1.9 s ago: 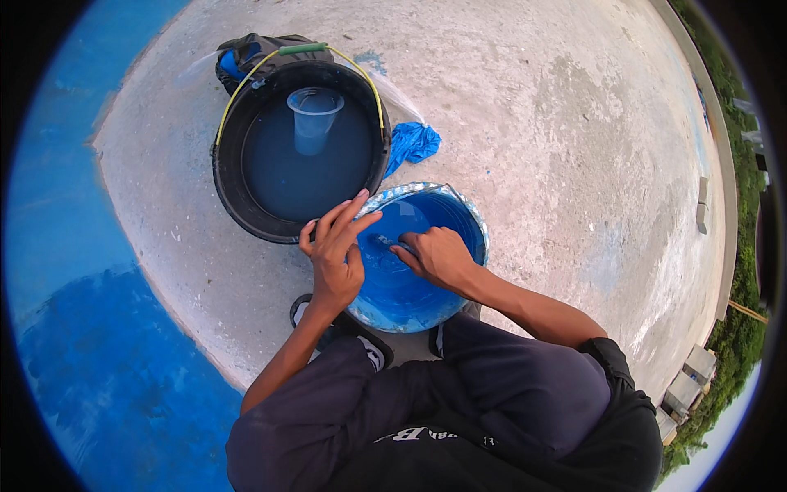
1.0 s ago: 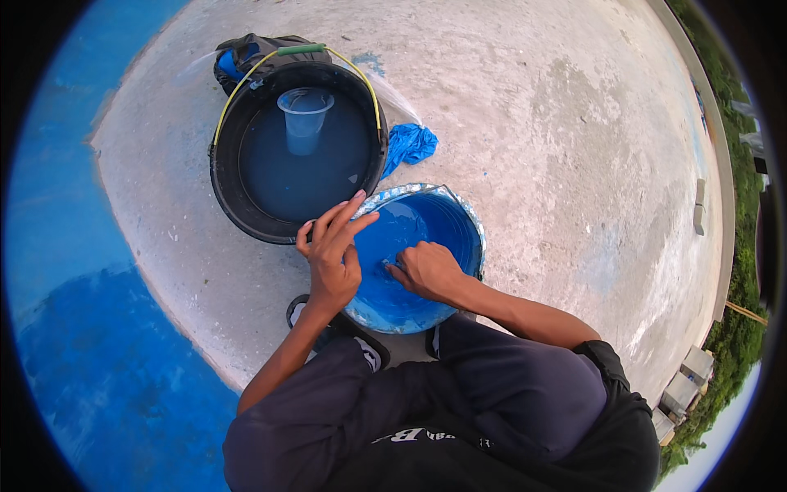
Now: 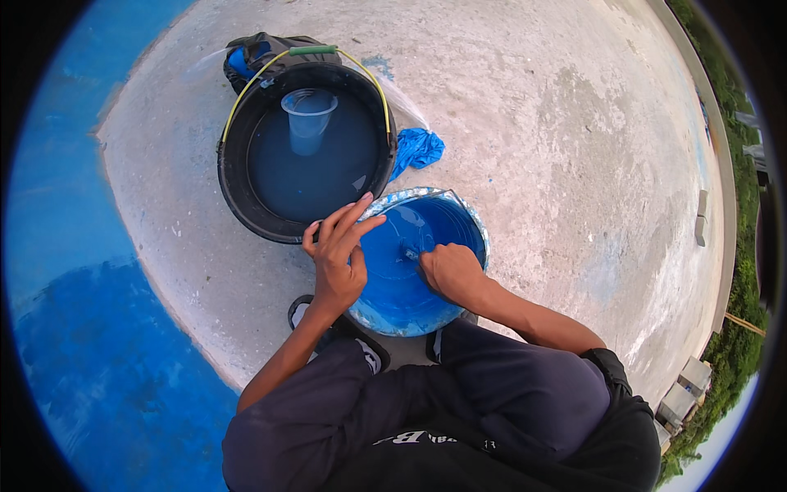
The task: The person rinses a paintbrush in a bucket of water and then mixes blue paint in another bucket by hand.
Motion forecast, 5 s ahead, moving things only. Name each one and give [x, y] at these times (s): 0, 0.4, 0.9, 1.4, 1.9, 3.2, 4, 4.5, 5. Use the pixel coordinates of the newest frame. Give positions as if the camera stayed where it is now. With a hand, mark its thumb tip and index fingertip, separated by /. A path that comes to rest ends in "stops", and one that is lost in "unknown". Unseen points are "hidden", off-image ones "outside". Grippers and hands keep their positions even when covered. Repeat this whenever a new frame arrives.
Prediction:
paint-covered paintbrush: [413, 256] [412, 223] [399, 240] [392, 273] [417, 266] [423, 246] [400, 269] [413, 263] [411, 245]
right hand: [417, 267]/[431, 269] [417, 244]/[428, 243] [420, 252]/[429, 250] [412, 279]/[414, 270] [426, 276]/[434, 281] [430, 257]/[439, 263] [413, 273]/[419, 276] [427, 276]/[426, 270] [425, 270]/[418, 252]

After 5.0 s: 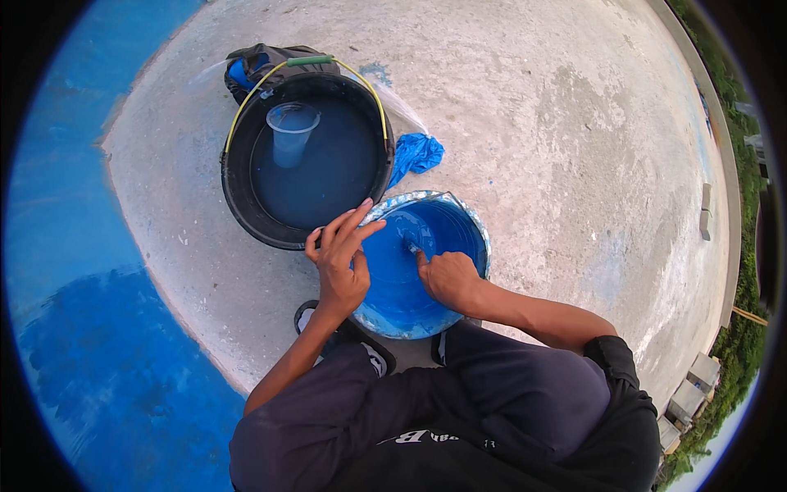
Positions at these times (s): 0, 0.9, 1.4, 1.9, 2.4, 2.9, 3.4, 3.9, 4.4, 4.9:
clear plastic cup: [293, 132] [293, 132] [293, 132] [293, 132] [288, 131] [291, 132] [269, 178] [328, 223] [349, 236] [338, 211]
paint-covered paintbrush: [413, 248] [412, 272] [427, 232] [408, 249] [418, 241] [420, 241] stops
right hand: [428, 273]/[420, 256] [420, 279]/[426, 283] [432, 252]/[436, 255] [426, 263]/[433, 267] [433, 258]/[438, 262] [436, 256]/[442, 260] stops

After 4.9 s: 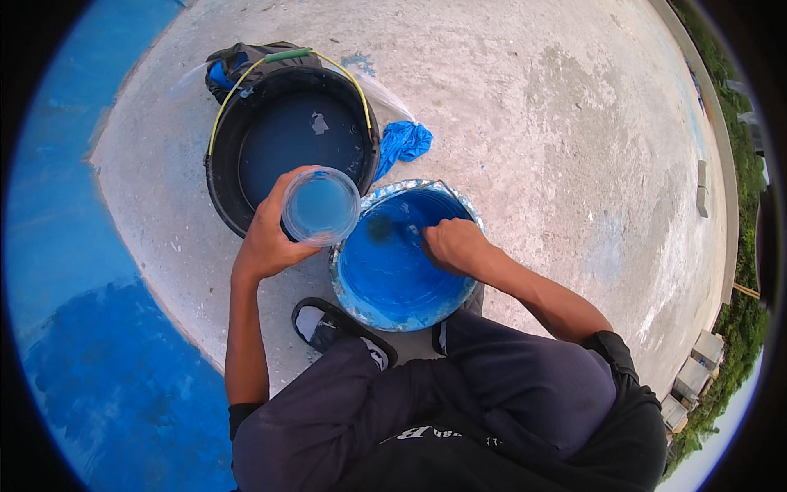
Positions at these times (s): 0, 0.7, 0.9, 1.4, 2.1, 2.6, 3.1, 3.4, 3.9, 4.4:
clear plastic cup: [321, 207] [292, 142] stops
paint-covered paintbrush: [417, 230] [424, 239] [409, 249] [424, 218] [431, 233] [423, 224] [410, 220] [383, 271] [423, 256] [431, 236]
blue paint bucket: [407, 255] [407, 255] [408, 256] [412, 255] [418, 253] [420, 252] [420, 253] [423, 255] [427, 254] [431, 248]
left hand: [327, 240]/[315, 170] [321, 228]/[308, 204] [347, 256]/[333, 233] [358, 261]/[351, 243] [362, 261]/[354, 245] [363, 262]/[356, 245] [364, 263]/[354, 242] [366, 263]/[356, 241] [371, 263]/[361, 243] [381, 258]/[364, 238]
right hand: [427, 243]/[437, 248] [430, 252]/[437, 259] [417, 258]/[425, 263] [432, 230]/[438, 236] [437, 238]/[444, 243] [427, 239]/[436, 243] [419, 241]/[427, 241] [397, 272]/[406, 273] [427, 266]/[438, 270] [437, 241]/[446, 244]

